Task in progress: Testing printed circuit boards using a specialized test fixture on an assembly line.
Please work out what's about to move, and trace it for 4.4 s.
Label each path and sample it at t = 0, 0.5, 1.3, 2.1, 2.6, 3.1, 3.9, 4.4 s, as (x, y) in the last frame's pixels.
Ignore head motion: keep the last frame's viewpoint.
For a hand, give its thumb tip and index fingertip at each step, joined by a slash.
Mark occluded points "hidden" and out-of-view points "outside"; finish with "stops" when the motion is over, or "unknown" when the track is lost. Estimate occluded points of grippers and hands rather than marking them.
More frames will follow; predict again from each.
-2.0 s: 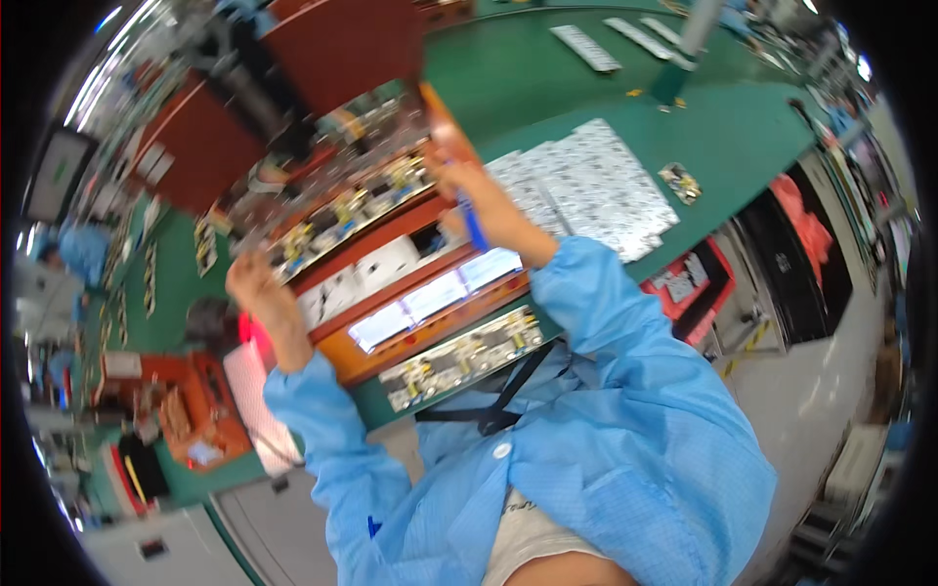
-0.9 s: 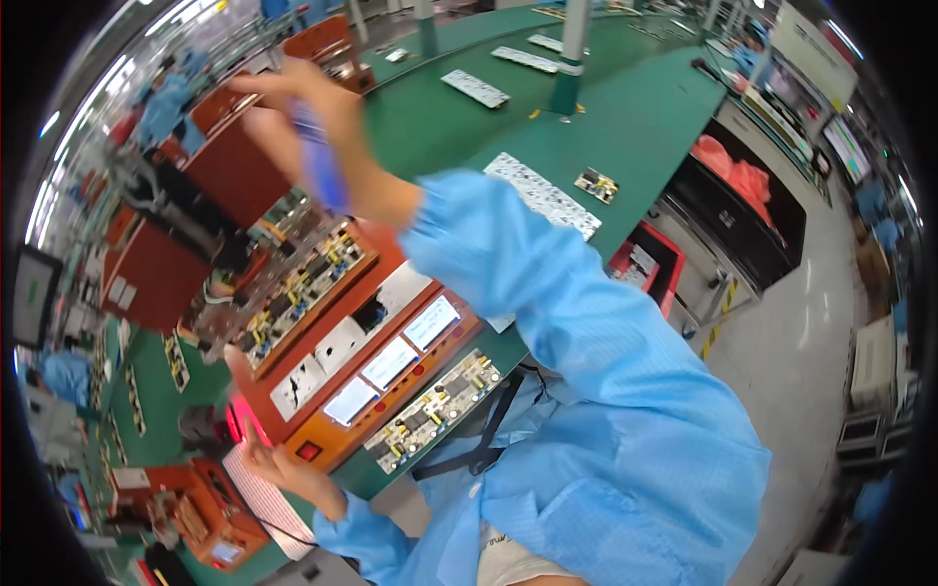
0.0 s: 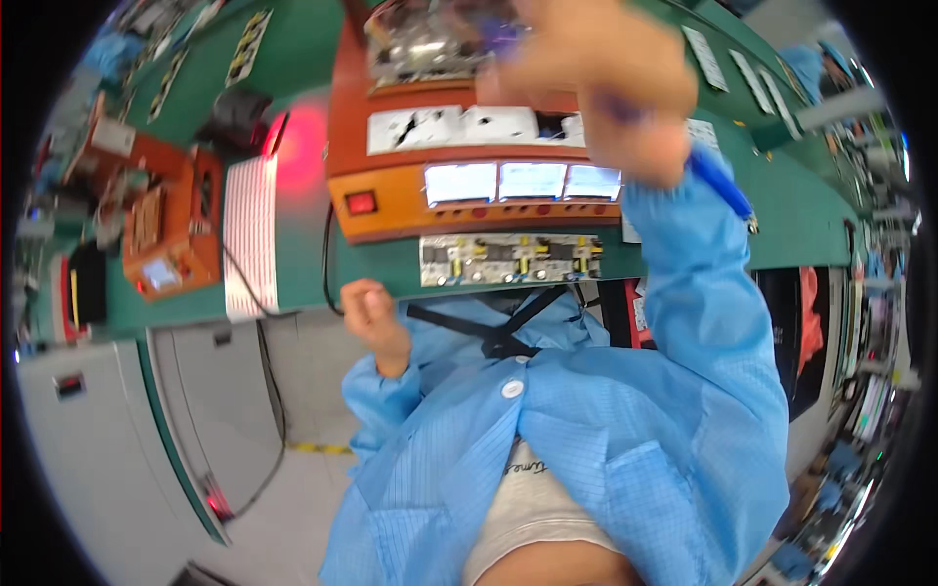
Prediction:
blue marker pen: (703, 168) (472, 257) (538, 264) (601, 275) (655, 284) (651, 286) (647, 287) (641, 290)
long circuit board panel: (510, 259) (510, 259) (510, 259) (490, 262) (497, 273) (295, 183) (303, 193) (296, 184)
left hand: (367, 288)/(377, 288) (382, 312)/(388, 307) (404, 308)/(414, 309) (441, 296)/(435, 245) (407, 322)/(402, 307) (315, 263)/(274, 275) (314, 257)/(280, 257) (311, 247)/(277, 252)
right hand: (596, 154)/(507, 93) (434, 278)/(447, 259) (498, 275)/(515, 260) (563, 278)/(571, 268) (634, 258)/(637, 259) (639, 258)/(645, 257) (641, 262)/(645, 262) (633, 256)/(641, 258)

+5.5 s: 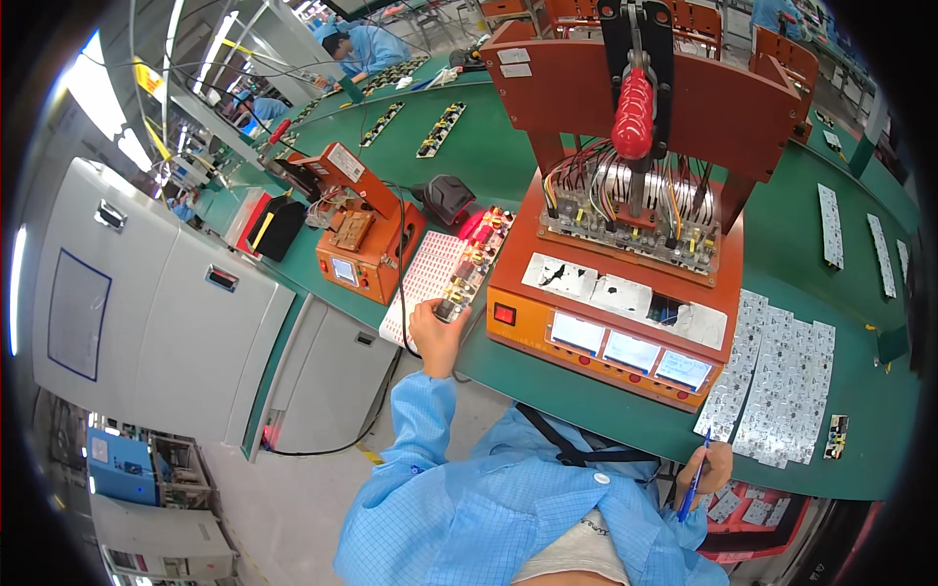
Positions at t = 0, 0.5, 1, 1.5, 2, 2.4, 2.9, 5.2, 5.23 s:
blue marker pen: (693, 481) (693, 482) (694, 480) (694, 478) (692, 478) (692, 478) (693, 477) (696, 392) (702, 393)
long circuit board panel: (475, 264) (471, 265) (466, 277) (474, 264) (486, 244) (494, 225) (499, 214) hidden hidden
left hand: (466, 310)/(438, 304) (462, 311)/(433, 303) (452, 326)/(426, 315) (462, 311)/(436, 300) (472, 296)/(449, 278) (480, 269)/(460, 253) (487, 258)/(470, 243) outside outside
right hand: (703, 448)/(708, 451) (703, 447)/(708, 449) (703, 447)/(704, 449) (704, 443)/(708, 447) (703, 445)/(707, 449) (703, 444)/(707, 446) (703, 444)/(707, 447) (706, 364)/(710, 350) (707, 362)/(712, 348)

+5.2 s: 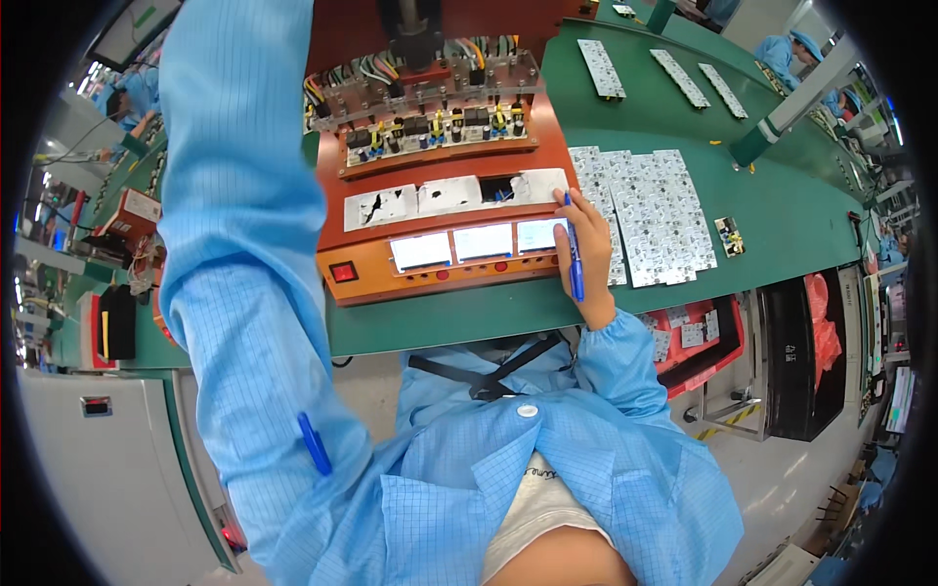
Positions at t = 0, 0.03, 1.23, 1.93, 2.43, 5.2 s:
blue marker pen: (573, 252) (579, 250) (552, 353) (577, 85) (734, 217) (451, 218)
long circuit board panel: (435, 133) (435, 133) (462, 313) (469, 314) stops
long circuit board panel: (601, 69) (601, 69) (601, 69) (585, 58) (646, 150) (435, 149)
left hand: outside outside (395, 350)/(379, 344) (335, 377)/(309, 378) (460, 283)/(454, 234) (368, 342)/(365, 334)
right hand: (568, 223)/(565, 208) (568, 221)/(566, 205) (541, 339)/(547, 313) (577, 84)/(595, 72) (688, 186)/(656, 175) (377, 139)/(384, 104)

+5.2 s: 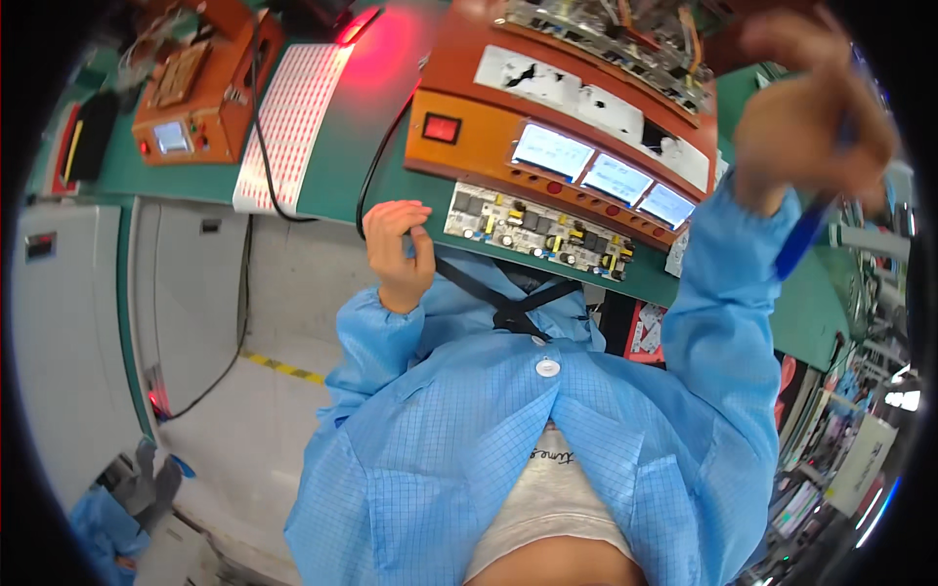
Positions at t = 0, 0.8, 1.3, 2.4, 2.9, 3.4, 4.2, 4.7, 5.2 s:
blue marker pen: (805, 231) (507, 213) (576, 227) (686, 271) (681, 311) (663, 312) stops
long circuit board panel: (538, 233) (538, 233) (538, 233) (527, 247) (359, 109) (346, 102) (368, 54) (390, 14) outside
left hand: (411, 223)/(416, 213) (428, 242)/(433, 239) (425, 241)/(430, 238) (452, 263)/(461, 217) (326, 218)/(286, 205) (335, 175)/(300, 165) (351, 122)/(324, 103) (378, 67)/(354, 51) (407, 9)/outside
right hand: (833, 127)/(777, 51) (452, 219)/(476, 215) (523, 224)/(555, 230) (667, 246)/(653, 255) (689, 290)/(675, 291) (670, 287)/(658, 290) (668, 283)/(657, 285) stops

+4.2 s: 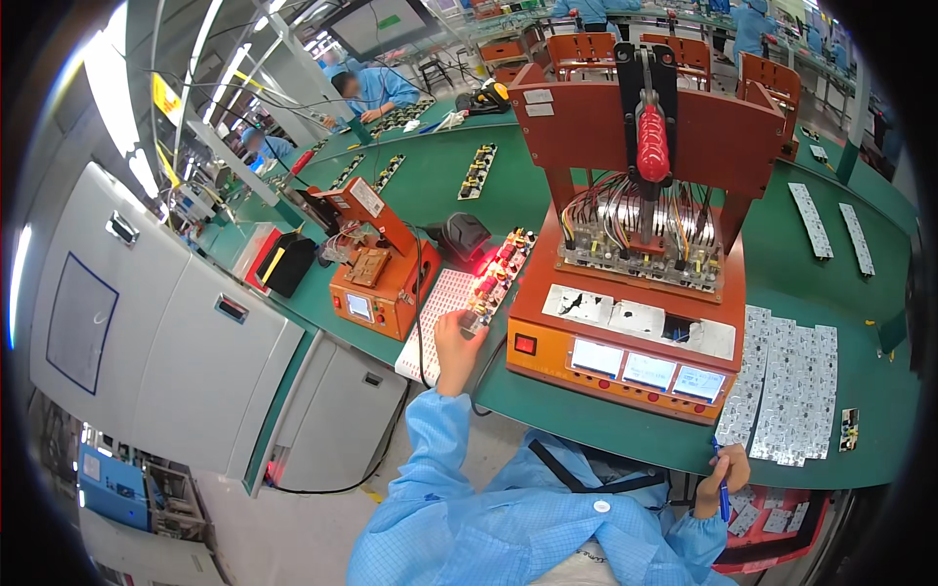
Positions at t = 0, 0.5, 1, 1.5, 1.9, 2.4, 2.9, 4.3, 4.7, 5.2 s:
blue marker pen: (721, 481) (721, 482) (721, 481) (714, 482) (723, 476) (734, 434) (719, 420) (732, 414) (727, 308) (682, 491)
long circuit board panel: (497, 280) (512, 248) (521, 226) hidden hidden hidden hidden hidden hidden hidden
long circuit board panel: (638, 270) (638, 270) (638, 270) (638, 270) (638, 270) (638, 270) (638, 270) (638, 270) (649, 257) (600, 408)
left hand: (484, 329)/(466, 313) (506, 289)/(489, 276) (518, 247)/(496, 234) (468, 76)/(486, 73) (659, 139)/(662, 108) (664, 154)/(658, 126) (687, 167)/(692, 134) unknown
right hand: (727, 455)/(720, 459) (726, 455)/(720, 458) (724, 454)/(719, 457) (718, 459)/(713, 461) (730, 453)/(721, 452) (732, 407)/(735, 391) (724, 390)/(724, 384) (733, 381)/(734, 371) (719, 295)/(727, 286) (670, 474)/(680, 466)

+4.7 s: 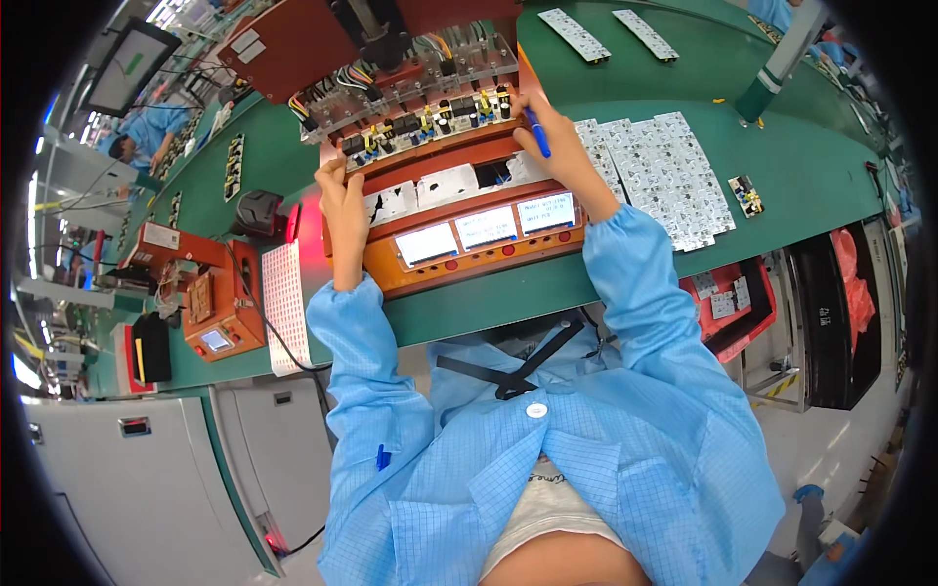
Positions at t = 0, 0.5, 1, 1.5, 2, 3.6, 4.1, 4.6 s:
blue marker pen: (536, 132) (598, 323) (572, 58) (647, 45) (770, 227) (577, 0) hidden hidden
long circuit board panel: (428, 127) (458, 294) (485, 302) stops
long circuit board panel: (573, 35) (573, 35) (550, 30) (591, 49) (621, 147) (422, 134) stops
left hand: (353, 172)/(339, 161) (388, 334)/(358, 306) (426, 349)/(391, 340) (408, 328)/(370, 320) (562, 189)/(593, 150) (331, 231)/(304, 207) (346, 335)/(321, 328) (398, 352)/(380, 347)
right hand: (521, 124)/(525, 111) (575, 313)/(579, 301) (570, 57)/(579, 50) (610, 47)/(605, 60) (737, 229)/(692, 206) outside unknown

